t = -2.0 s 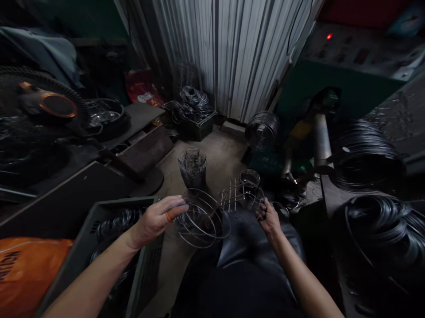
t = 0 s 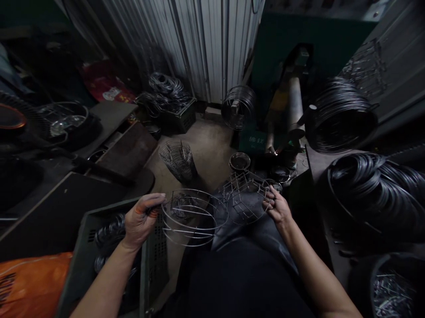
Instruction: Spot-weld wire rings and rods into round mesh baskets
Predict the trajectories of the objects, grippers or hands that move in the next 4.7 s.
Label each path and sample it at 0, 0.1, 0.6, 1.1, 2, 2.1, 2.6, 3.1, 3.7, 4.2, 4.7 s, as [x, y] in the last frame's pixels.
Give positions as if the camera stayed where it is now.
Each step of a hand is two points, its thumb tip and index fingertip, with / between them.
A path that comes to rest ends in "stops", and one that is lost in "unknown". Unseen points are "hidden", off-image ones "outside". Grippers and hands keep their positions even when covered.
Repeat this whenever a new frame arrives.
round welded wire basket: [194, 217] [198, 214] [213, 224] [197, 224] [180, 206] [180, 205] [181, 209] stops
round wire grid basket frame: [246, 196] [248, 194] [253, 193] [256, 192] [238, 191] [237, 191] [243, 199] [270, 225] [266, 218] [261, 215] [263, 216]
left hand: [161, 205]/[164, 202] [165, 207]/[171, 203] [204, 232]/[216, 233] [168, 219]/[185, 213] [164, 208]/[169, 207] [170, 213]/[174, 211] [198, 191]/[206, 184] [244, 198]/[245, 186] [253, 196]/[250, 192] [248, 197]/[244, 191] [250, 202]/[246, 192]
right hand: [268, 183]/[270, 189] [269, 180]/[270, 187] [275, 182]/[272, 190] [276, 184]/[273, 186] [262, 184]/[261, 186] [260, 184]/[259, 186] [280, 193]/[276, 196] [290, 216]/[284, 216] [277, 214]/[273, 219] [272, 212]/[270, 218] [277, 216]/[273, 213]

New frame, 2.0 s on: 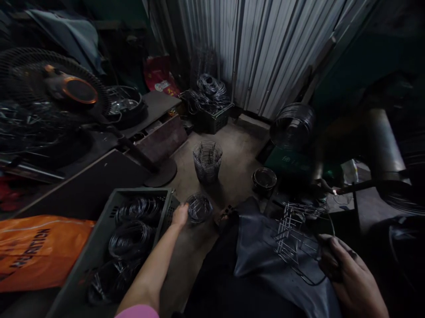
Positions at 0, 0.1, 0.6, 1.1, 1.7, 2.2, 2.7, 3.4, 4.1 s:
round wire grid basket frame: [302, 240] [301, 240] [319, 261] [340, 304] [317, 278] [307, 269] [310, 272] [320, 279] [316, 277]
left hand: [186, 211]/[190, 210] [190, 218]/[193, 216] [231, 210]/[239, 203] [303, 249]/[298, 228] [301, 240]/[293, 231] [292, 238]/[284, 226] [291, 243]/[284, 227] [295, 245]/[285, 228] [294, 245]/[286, 229]
right hand: [329, 238]/[321, 236] [327, 237]/[319, 235] [367, 267]/[349, 262] [350, 285]/[338, 280] [317, 266]/[312, 271] [310, 261]/[305, 266] [319, 270]/[312, 263] [320, 279]/[315, 271] [318, 274]/[310, 266]

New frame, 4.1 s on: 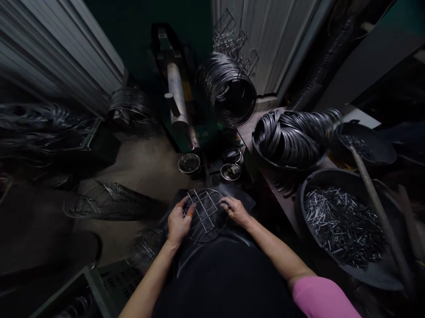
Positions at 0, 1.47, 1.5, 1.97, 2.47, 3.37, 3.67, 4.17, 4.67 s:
round wire grid basket frame: [205, 215] [191, 196] [191, 196] [191, 196] [191, 196] [191, 196] [199, 214] stops
large wire ring: hidden [280, 131] [280, 134] [270, 155] [261, 175] [202, 210] [204, 211] [204, 212] [204, 215]
thin wire ring: hidden hidden hidden hidden [131, 124] [156, 225] [164, 227] stops
left hand: [194, 204]/[189, 197] [160, 133]/[151, 127] [164, 132]/[154, 125] [163, 141]/[159, 133] [153, 146]/[156, 137] [156, 206]/[159, 202] [182, 217]/[181, 206] [182, 218]/[183, 205] [197, 239]/[180, 210]
right hand: [221, 205]/[217, 204] [292, 109]/[293, 109] [294, 111]/[295, 110] unknown

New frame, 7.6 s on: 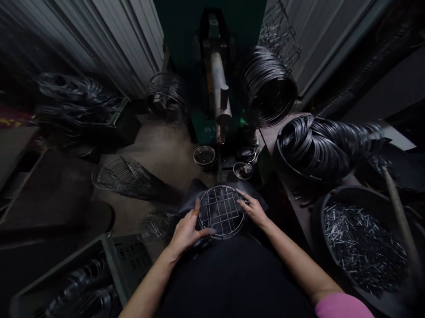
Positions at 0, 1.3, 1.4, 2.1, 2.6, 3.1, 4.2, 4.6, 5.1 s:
round wire grid basket frame: [221, 212] [222, 210] [222, 210] [222, 212] [222, 210] [218, 216] [225, 178] [225, 174] [225, 171]
large wire ring: [221, 214] [222, 212] [223, 212] [222, 213] [222, 212] [218, 217] [225, 179] [225, 175] [225, 172]
thin wire ring: [221, 210] [222, 209] [222, 208] [221, 210] [222, 209] [218, 214] [225, 175] [225, 171] [225, 168]
left hand: [213, 229]/[200, 200] [203, 209]/[202, 214] [202, 208]/[201, 213] [204, 207]/[200, 213] [210, 172]/[209, 177] [217, 196]/[216, 193] [217, 192]/[215, 167] [218, 184]/[216, 163] [218, 179]/[215, 159]
right hand: [238, 201]/[234, 190] [238, 193]/[244, 200] [239, 194]/[244, 202] [240, 196]/[246, 204] [249, 183]/[250, 179] [259, 185]/[261, 184] [250, 198]/[251, 188] [231, 178]/[224, 178] [227, 179]/[220, 175]

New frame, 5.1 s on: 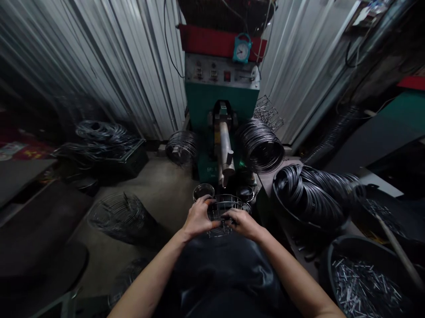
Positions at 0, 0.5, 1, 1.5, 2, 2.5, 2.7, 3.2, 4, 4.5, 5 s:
round wire grid basket frame: [224, 215] [221, 204] [221, 199] [221, 196] [222, 223] [217, 244] [220, 244] [214, 259] stops
large wire ring: [224, 216] [221, 205] [221, 199] [221, 197] [222, 225] [217, 245] [220, 245] [214, 261] stops
thin wire ring: [224, 212] [221, 202] [221, 197] [221, 195] [223, 221] [217, 243] [220, 243] [214, 257] stops
large wire ring: hidden hidden hidden hidden hidden hidden hidden [256, 196] [213, 257] stops
left hand: [217, 223]/[215, 202] [216, 208]/[214, 190] [220, 201]/[216, 186] [219, 190]/[213, 178] [215, 218]/[219, 200] [217, 234]/[219, 233] [223, 226]/[221, 226] [181, 244]/[186, 241] [191, 253]/[193, 244] [189, 266]/[192, 250] [189, 275]/[190, 244]
right hand: [226, 224]/[220, 219] [227, 209]/[220, 207] [229, 200]/[226, 194] [231, 187]/[230, 188] [263, 225]/[257, 223] [280, 166]/[278, 165] [283, 168]/[280, 166] [273, 185]/[269, 182] [236, 249]/[231, 238] [235, 256]/[234, 241] [236, 257]/[237, 243]

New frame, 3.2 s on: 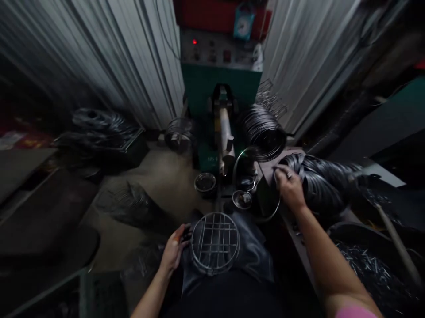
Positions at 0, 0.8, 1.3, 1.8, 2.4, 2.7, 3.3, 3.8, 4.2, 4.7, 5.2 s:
round wire grid basket frame: [215, 243] [214, 243] [214, 245] [214, 245] [216, 245] [211, 242] [224, 195] [222, 193] [222, 186] [218, 184] [212, 190]
large wire ring: [215, 245] [214, 245] [214, 247] [214, 247] [216, 246] [211, 243] [224, 196] [222, 195] [222, 187] [218, 185] [212, 191]
thin wire ring: [215, 241] [214, 242] [214, 243] [214, 244] [216, 244] [211, 241] [224, 194] [222, 192] [222, 185] [218, 183] [212, 189]
large wire ring: [256, 185] [214, 241] [214, 242] [214, 243] [216, 243] [212, 239] [224, 192] [222, 190] [222, 183] [218, 181] [212, 187]
left hand: [183, 229]/[188, 226] [193, 237]/[195, 229] [192, 249]/[194, 234] [192, 257]/[192, 229] [225, 223]/[224, 222] [209, 232]/[212, 214] [218, 201]/[217, 182] [217, 195]/[213, 178] [220, 186]/[215, 171] [212, 198]/[198, 177] [208, 199]/[194, 179]
right hand: [274, 173]/[269, 170] [236, 234]/[231, 225] [235, 240]/[234, 227] [235, 241]/[236, 228] [252, 226]/[251, 224] [252, 228]/[253, 225] [252, 228]/[251, 226] [251, 227]/[249, 225] [250, 227]/[249, 226] [264, 214]/[263, 213] [246, 222]/[245, 213]

